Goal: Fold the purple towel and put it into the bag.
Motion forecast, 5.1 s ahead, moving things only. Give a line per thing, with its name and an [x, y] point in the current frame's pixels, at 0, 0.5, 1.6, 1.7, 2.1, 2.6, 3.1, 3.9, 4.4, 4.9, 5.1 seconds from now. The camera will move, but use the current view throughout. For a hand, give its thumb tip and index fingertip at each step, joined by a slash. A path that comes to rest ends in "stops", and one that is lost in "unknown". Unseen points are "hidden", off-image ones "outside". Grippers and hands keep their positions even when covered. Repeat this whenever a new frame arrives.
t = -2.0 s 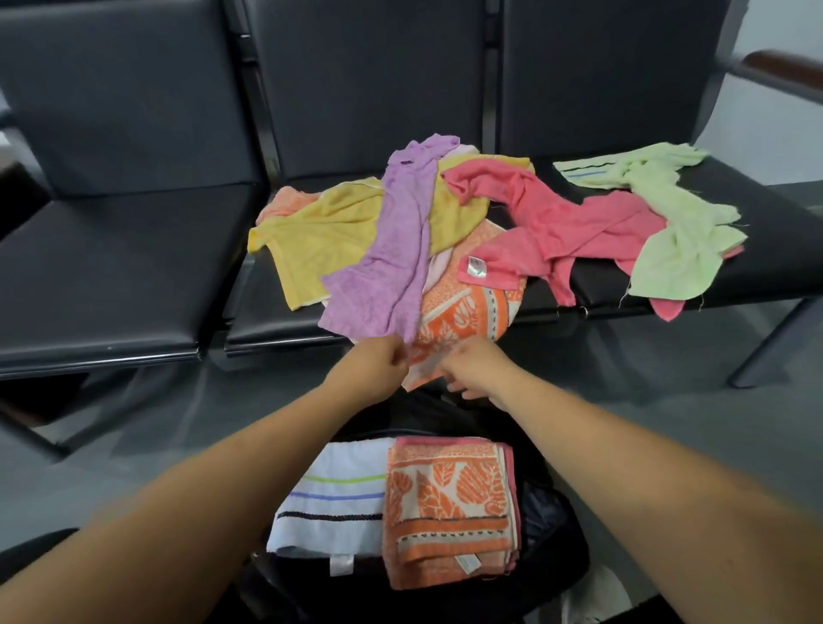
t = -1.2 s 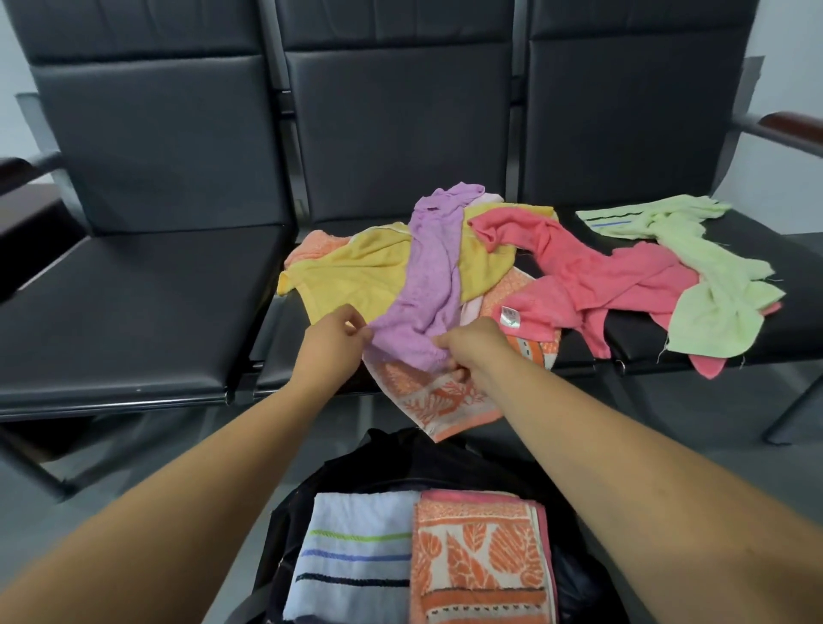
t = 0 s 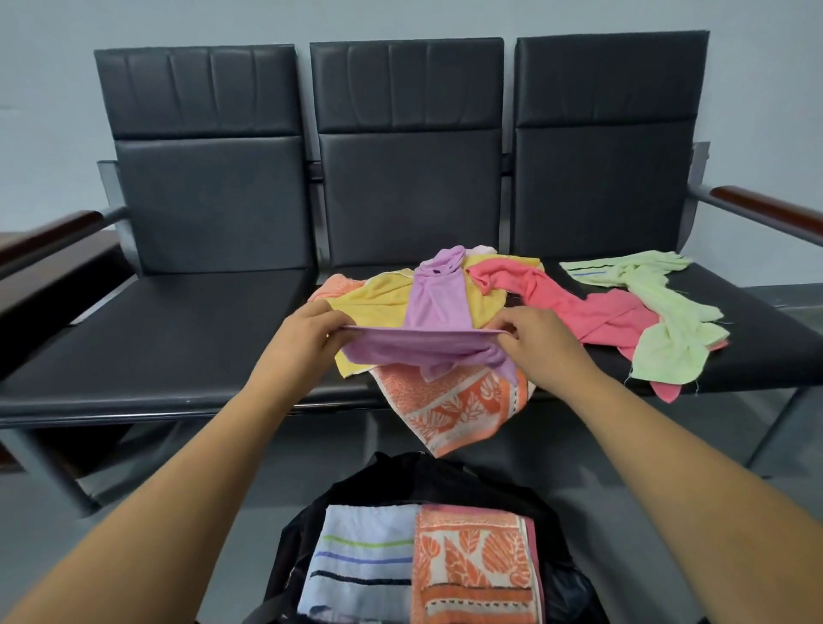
purple towel: [437, 322] [434, 326] [422, 159] [425, 217] [437, 183] [439, 277] [422, 258] [427, 313] [418, 337] [440, 356] [428, 364]
left hand: [352, 330]/[350, 334] [338, 333]/[327, 354] outside outside unknown
right hand: [500, 333]/[492, 338] [532, 328]/[524, 320] outside outside outside outside outside [506, 81]/[487, 78] [469, 121]/[445, 118] [492, 244]/[482, 244] [468, 250]/[447, 263]

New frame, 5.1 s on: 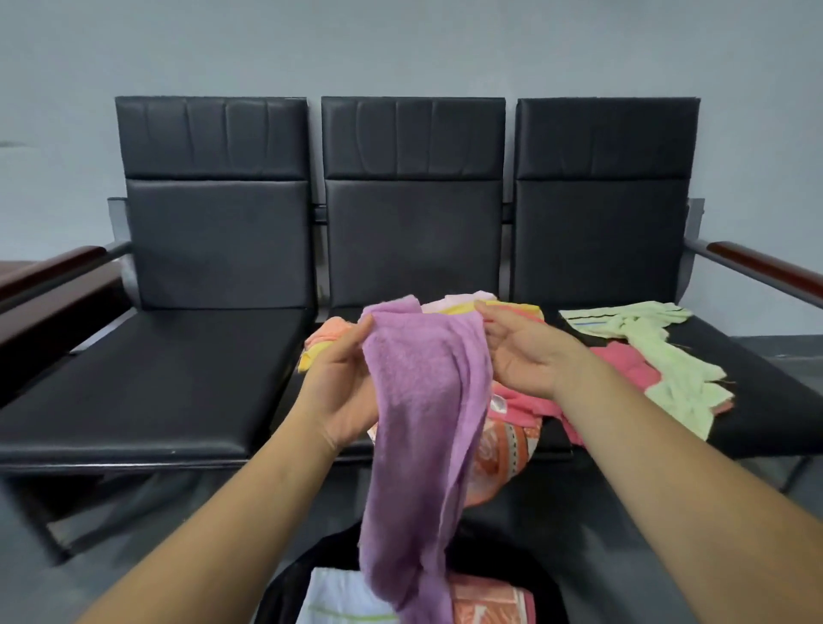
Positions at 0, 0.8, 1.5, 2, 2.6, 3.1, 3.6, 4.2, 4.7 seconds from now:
purple towel: [424, 431] [438, 450] [438, 452] [422, 457] [434, 413] [426, 423] [431, 398] [433, 444] [428, 467]
left hand: [380, 318]/[414, 314] [429, 393]/[448, 389] [405, 397]/[422, 371] [389, 373]/[394, 383] [362, 342]/[382, 337] [362, 338]/[367, 340] [384, 365]/[378, 299] [387, 393]/[395, 393] [388, 391]/[387, 356]
right hand: [467, 313]/[446, 325] [455, 352]/[445, 356] [468, 354]/[447, 352] [468, 361]/[457, 364] [487, 337]/[469, 334] [489, 332]/[483, 327] [455, 381]/[464, 319] [457, 416]/[458, 394] [472, 366]/[461, 354]

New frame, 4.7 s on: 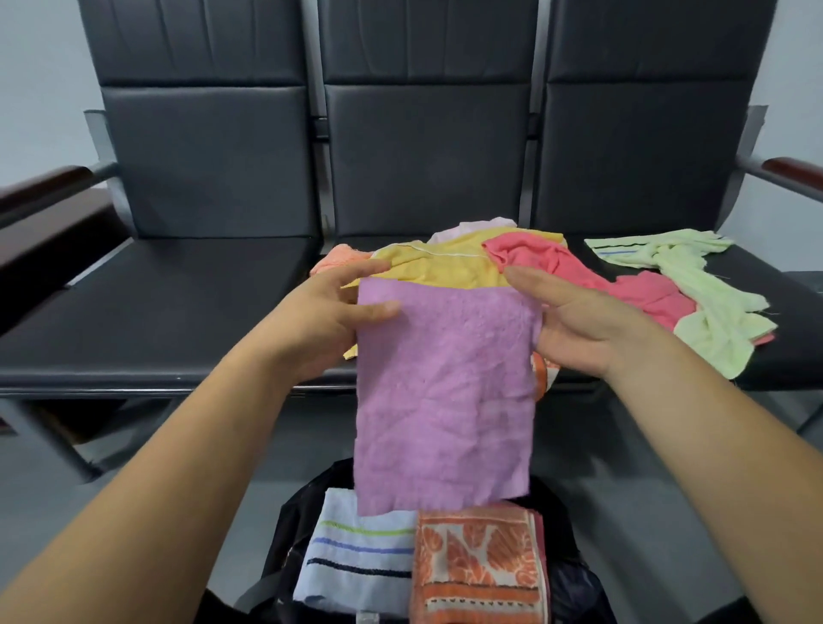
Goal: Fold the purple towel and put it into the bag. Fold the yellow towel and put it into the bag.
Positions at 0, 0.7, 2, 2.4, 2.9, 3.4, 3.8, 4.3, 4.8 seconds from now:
purple towel: [445, 392] [453, 405] [431, 410] [379, 482] [359, 551] [361, 523] stops
yellow towel: [435, 266] [435, 266] [435, 266] [435, 266] [435, 266] [435, 266] [403, 282] [381, 257] [415, 304]
left hand: [400, 310]/[399, 274] [412, 297]/[401, 295] [375, 360]/[369, 351] [350, 426]/[339, 436] [327, 480]/[316, 479] [357, 341]/[359, 344] [361, 334]/[353, 334] [393, 304]/[387, 296] [402, 332]/[392, 331]
right hand: [497, 283]/[482, 273] [489, 297]/[485, 296] [471, 356]/[474, 341] [427, 441]/[421, 433] [419, 508]/[423, 503] [448, 348]/[443, 350] [437, 335]/[435, 301] [416, 264]/[409, 268] [432, 310]/[439, 324]

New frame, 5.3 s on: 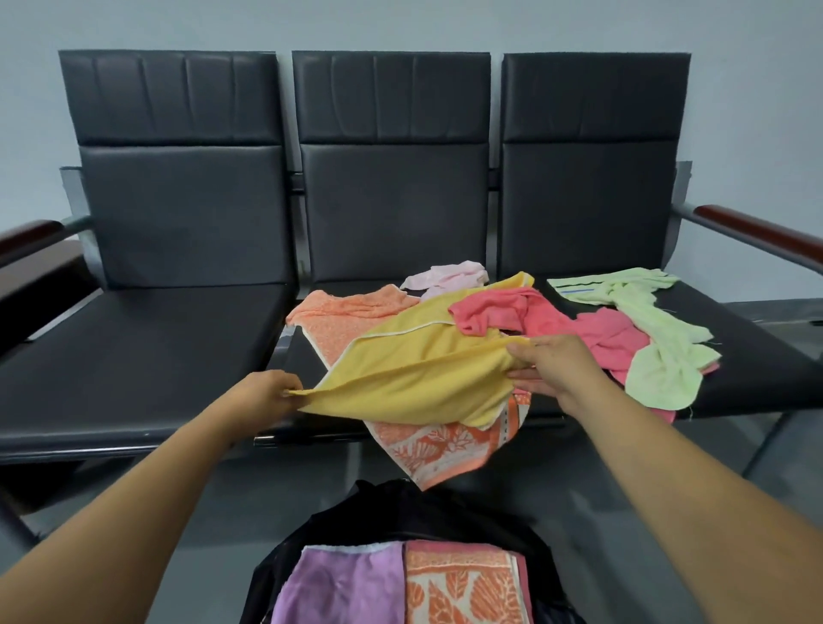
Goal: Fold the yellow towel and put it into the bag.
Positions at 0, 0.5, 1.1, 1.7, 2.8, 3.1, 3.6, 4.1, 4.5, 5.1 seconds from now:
yellow towel: [418, 367] [441, 247] [342, 255] [422, 337] [438, 335] [405, 334] [399, 355] [430, 389] [414, 430] [430, 454]
left hand: [300, 399]/[299, 407] [287, 169]/[300, 175] outside [279, 28]/[301, 29] [321, 210]/[323, 223] [323, 61]/[341, 65] [311, 76]/[318, 93] [380, 334]/[410, 321] [352, 270]/[397, 273] [391, 389]/[411, 383]
right hand: [504, 348]/[508, 347] [519, 162]/[523, 159] outside [476, 32]/[476, 28] [486, 119]/[486, 119] [522, 89]/[513, 86] [490, 98]/[469, 91] [486, 183]/[468, 182] [445, 290]/[418, 310] [453, 310]/[436, 313]

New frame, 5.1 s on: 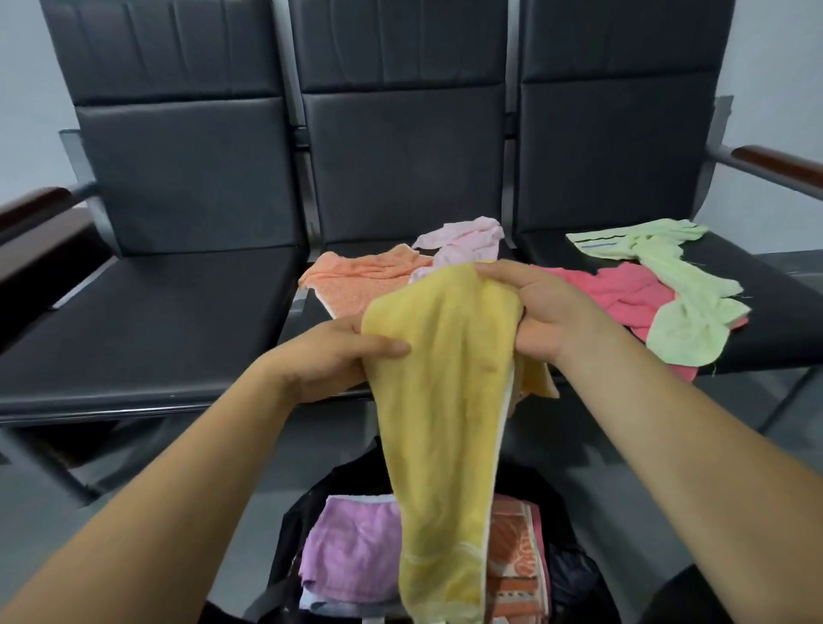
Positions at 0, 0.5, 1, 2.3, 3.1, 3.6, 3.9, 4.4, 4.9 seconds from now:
yellow towel: [446, 412] [426, 379] [449, 406] [426, 402] [442, 388] [432, 363] [429, 353] [438, 388] [481, 390]
left hand: [406, 350]/[426, 343] [383, 329]/[393, 304] [379, 330]/[393, 306] [367, 301]/[383, 299] [388, 305]/[383, 301] [367, 285]/[373, 258] [380, 294]/[350, 217] [374, 323]/[380, 321] [420, 351]/[428, 344]
right hand: [469, 268]/[450, 272] [467, 304]/[458, 292] [472, 292]/[456, 290] [477, 309]/[480, 303] [481, 320]/[482, 279] [498, 278]/[497, 264] [504, 259]/[480, 245] [458, 311]/[444, 309] [507, 287]/[493, 295]

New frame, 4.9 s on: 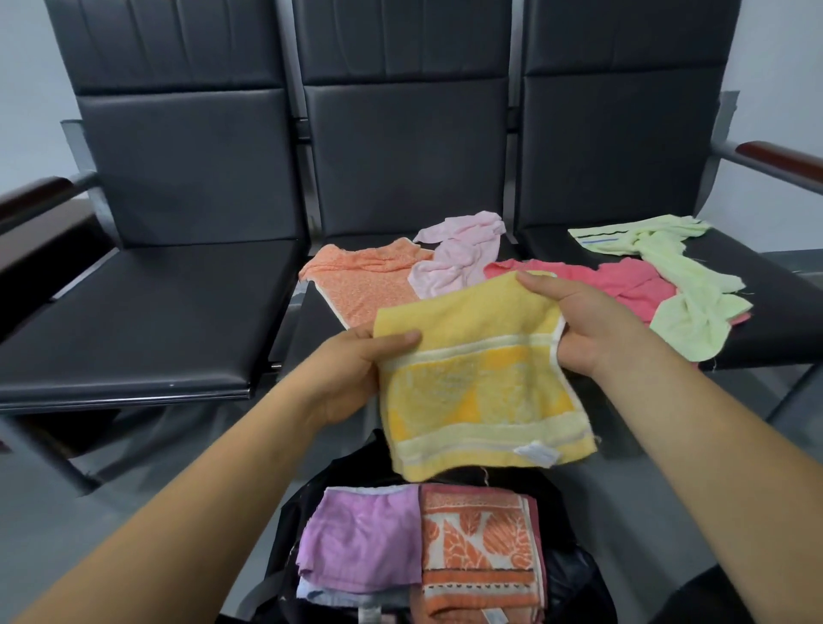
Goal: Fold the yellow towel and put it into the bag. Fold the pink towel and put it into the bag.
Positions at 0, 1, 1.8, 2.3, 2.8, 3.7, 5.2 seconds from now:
yellow towel: [478, 380] [457, 379] [503, 451] [481, 540] [483, 553] stops
pale pink towel: [458, 256] [458, 256] [458, 256] [458, 256] [458, 256] [458, 256] [473, 335]
left hand: [418, 341]/[427, 335] [386, 348]/[397, 329] [446, 410]/[444, 390] [441, 516]/[431, 522] [436, 540]/[412, 515] [390, 359]/[391, 351] [428, 392]/[419, 386]
right hand: [507, 278]/[493, 286] [502, 326]/[486, 335] [549, 419]/[551, 407] [514, 480]/[537, 483] [519, 532]/[532, 521] [459, 343]/[464, 307] [533, 271]/[525, 285]

